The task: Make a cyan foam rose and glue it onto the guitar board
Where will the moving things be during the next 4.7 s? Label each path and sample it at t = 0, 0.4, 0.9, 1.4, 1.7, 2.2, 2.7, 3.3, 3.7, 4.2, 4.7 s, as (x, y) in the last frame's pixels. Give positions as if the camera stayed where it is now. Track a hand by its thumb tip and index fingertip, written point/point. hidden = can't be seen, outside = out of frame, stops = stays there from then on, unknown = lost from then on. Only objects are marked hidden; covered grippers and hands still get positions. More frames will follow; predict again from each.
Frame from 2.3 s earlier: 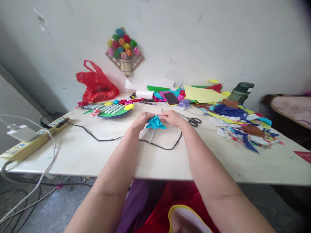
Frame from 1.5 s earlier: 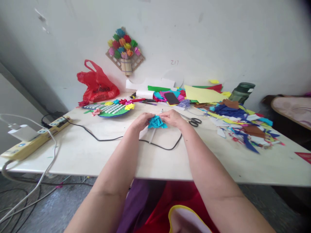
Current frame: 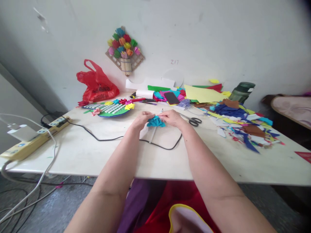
cyan foam rose: (156, 122) (156, 121) (156, 121) (156, 120) (156, 119) (156, 119) (156, 118) (156, 119) (156, 118) (157, 118) (149, 114)
left hand: (156, 115)/(153, 119) (156, 115)/(154, 118) (156, 115)/(153, 118) (153, 110)/(154, 115) (153, 113)/(154, 114) (154, 114)/(154, 114) (155, 114)/(154, 114) (155, 114)/(156, 111) (155, 113)/(156, 112) (155, 111)/(155, 113) (147, 107)/(146, 109)
right hand: (160, 118)/(156, 116) (160, 118)/(156, 116) (160, 117)/(156, 117) (160, 116)/(156, 114) (161, 115)/(157, 113) (161, 115)/(157, 114) (161, 114)/(158, 115) (161, 114)/(158, 115) (161, 114)/(158, 113) (161, 113)/(159, 111) (166, 115)/(165, 114)

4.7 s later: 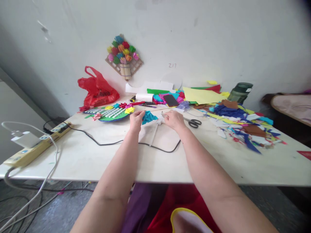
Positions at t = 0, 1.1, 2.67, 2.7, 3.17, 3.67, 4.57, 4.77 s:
cyan foam rose: (149, 117) (148, 119) (152, 120) (152, 120) (152, 119) (151, 119) (142, 115) (141, 115)
white hot glue gun: (157, 125) (174, 110) (166, 112) (166, 112) (165, 111) (166, 109) (164, 117) (163, 118)
left hand: (146, 111)/(145, 112) (146, 111)/(145, 113) (150, 112)/(150, 115) (150, 112)/(150, 115) (150, 112)/(150, 116) (149, 112)/(149, 114) (137, 109)/(136, 111) (136, 108)/(136, 110)
right hand: (166, 117)/(164, 116) (172, 118)/(173, 116) (164, 118)/(165, 115) stops

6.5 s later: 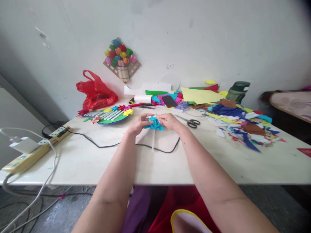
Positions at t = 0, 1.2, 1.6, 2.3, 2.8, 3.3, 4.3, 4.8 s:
cyan foam rose: (155, 124) (155, 122) (155, 122) (155, 120) (154, 120) (154, 121) (150, 116) (150, 115)
left hand: (152, 122)/(154, 116) (155, 122)/(154, 121) (155, 122)/(155, 113) (154, 122)/(155, 115) (153, 122)/(154, 115) (153, 122)/(153, 116) (149, 116)/(146, 112) (148, 115)/(146, 111)
right hand: (158, 119)/(153, 119) (158, 121)/(157, 121) (157, 120)/(155, 119) (158, 117)/(156, 117) (158, 117)/(155, 116) (159, 118)/(156, 118) (162, 114)/(162, 116) (161, 116)/(161, 120)

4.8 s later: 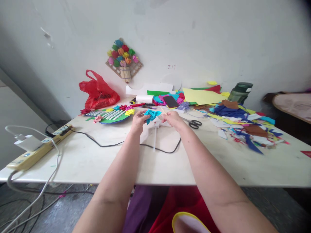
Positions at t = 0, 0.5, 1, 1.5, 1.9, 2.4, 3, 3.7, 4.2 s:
cyan foam rose: (152, 115) (155, 117) (156, 117) (158, 117) (159, 117) (160, 120) (159, 128) stops
thin wooden stick: (163, 112) (164, 111) (165, 109) (166, 107) (167, 106) (167, 107) (160, 116) stops
left hand: (150, 115)/(148, 111) (153, 116)/(149, 112) (156, 117)/(151, 114) (158, 119)/(155, 112) (150, 110)/(155, 113) (144, 111)/(143, 112) (156, 119)/(157, 123) (157, 120)/(155, 123) (155, 119)/(154, 121)
right hand: (162, 116)/(163, 121) (162, 115)/(162, 119) (164, 116)/(163, 118) (165, 114)/(164, 117) (166, 111)/(166, 114) (165, 113)/(166, 115) (161, 120)/(166, 121) (159, 121)/(164, 122) (159, 118)/(166, 121)

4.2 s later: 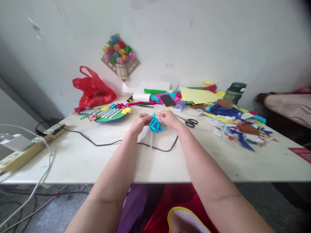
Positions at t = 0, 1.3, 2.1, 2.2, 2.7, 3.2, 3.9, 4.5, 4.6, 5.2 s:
right hand: (156, 117)/(163, 119) (157, 111)/(155, 114) (157, 117)/(153, 116) (156, 117)/(153, 117) (155, 118)/(151, 118) (155, 119)/(151, 118) (156, 119)/(151, 117) (156, 118)/(152, 117) (156, 117)/(153, 119) (155, 117)/(156, 122)

